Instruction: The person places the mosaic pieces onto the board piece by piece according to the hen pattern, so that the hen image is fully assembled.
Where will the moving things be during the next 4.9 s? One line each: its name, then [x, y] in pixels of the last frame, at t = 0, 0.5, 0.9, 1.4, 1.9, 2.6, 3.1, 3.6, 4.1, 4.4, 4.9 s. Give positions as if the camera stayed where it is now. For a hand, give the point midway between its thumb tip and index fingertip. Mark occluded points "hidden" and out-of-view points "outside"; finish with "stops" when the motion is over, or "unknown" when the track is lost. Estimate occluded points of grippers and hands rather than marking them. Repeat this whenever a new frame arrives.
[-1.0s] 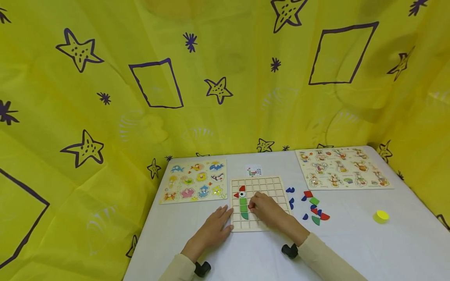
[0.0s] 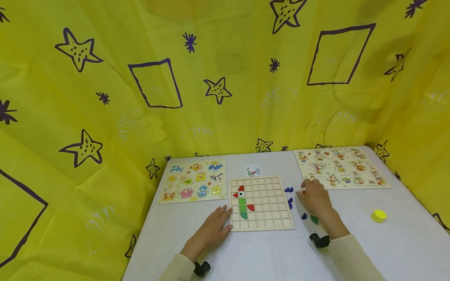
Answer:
red square piece: [305, 193] [304, 192] [297, 190] [294, 196] [294, 192] [262, 202] [258, 206] stops
right hand: [303, 192] [307, 195] [299, 194] [297, 199] [295, 196] [264, 206] [260, 210] [262, 210] [270, 209] [301, 204] [324, 215]

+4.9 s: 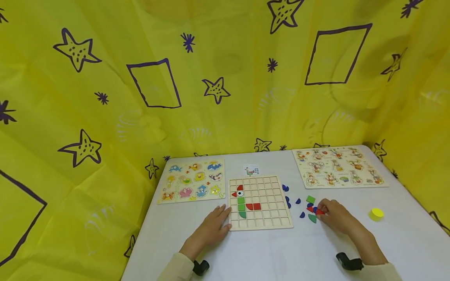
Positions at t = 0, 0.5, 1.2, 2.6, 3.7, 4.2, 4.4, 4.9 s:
red quarter-circle piece: [321, 212] [313, 208] [303, 202] [264, 204] stops
right hand: [322, 214] [315, 211] [303, 207] [266, 209] [295, 194] [314, 199] stops

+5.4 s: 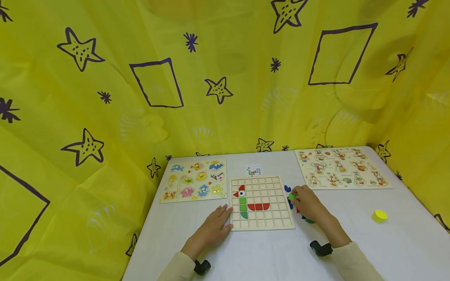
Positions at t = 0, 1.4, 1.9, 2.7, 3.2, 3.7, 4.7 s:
green square piece: [292, 197] [251, 212] stops
green quarter-circle piece: [310, 221] [310, 221] [310, 221] [312, 220] [309, 214] [310, 213] [263, 212]
right hand: [295, 199] [254, 218] [256, 218] [312, 220] [309, 217] [308, 215] [263, 217]

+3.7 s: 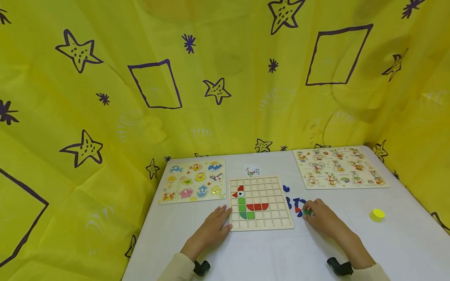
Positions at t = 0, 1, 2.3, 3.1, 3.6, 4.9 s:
green quarter-circle piece: [308, 212] [262, 212] [258, 214] stops
red triangle piece: [297, 210] [297, 210] hidden [295, 208] [294, 209] [254, 224]
right hand: [307, 215] [262, 217] [275, 215] [298, 212] [298, 212] [253, 223]

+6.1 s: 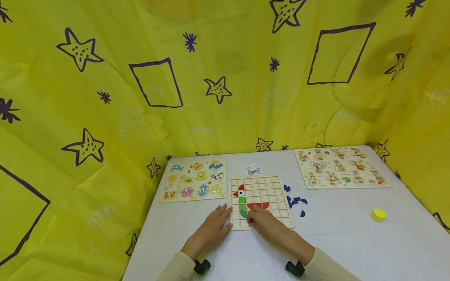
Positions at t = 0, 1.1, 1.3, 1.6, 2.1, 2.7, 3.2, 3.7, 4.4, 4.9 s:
blue half-circle piece: [285, 187] [285, 187] [285, 187] [285, 187] [286, 187] [286, 188] [289, 186] [285, 185] [266, 196] [265, 198]
right hand: [252, 225] [257, 220] [268, 203] [287, 186] [290, 190] [290, 190] [293, 189] [287, 188] [268, 200] [268, 201]

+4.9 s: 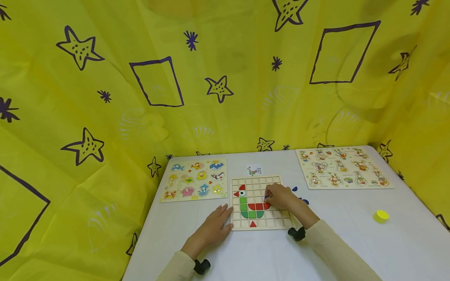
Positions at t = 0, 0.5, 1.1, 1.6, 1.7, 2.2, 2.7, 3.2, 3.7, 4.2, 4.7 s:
blue half-circle piece: [295, 189] [295, 189] [295, 189] [295, 189] [295, 189] [295, 186] [297, 185] [289, 184] [274, 190] stops
right hand: [269, 201] [267, 201] [269, 198] [293, 184] [297, 185] [297, 187] [299, 188] [291, 188] [276, 193] [275, 193] [280, 189]

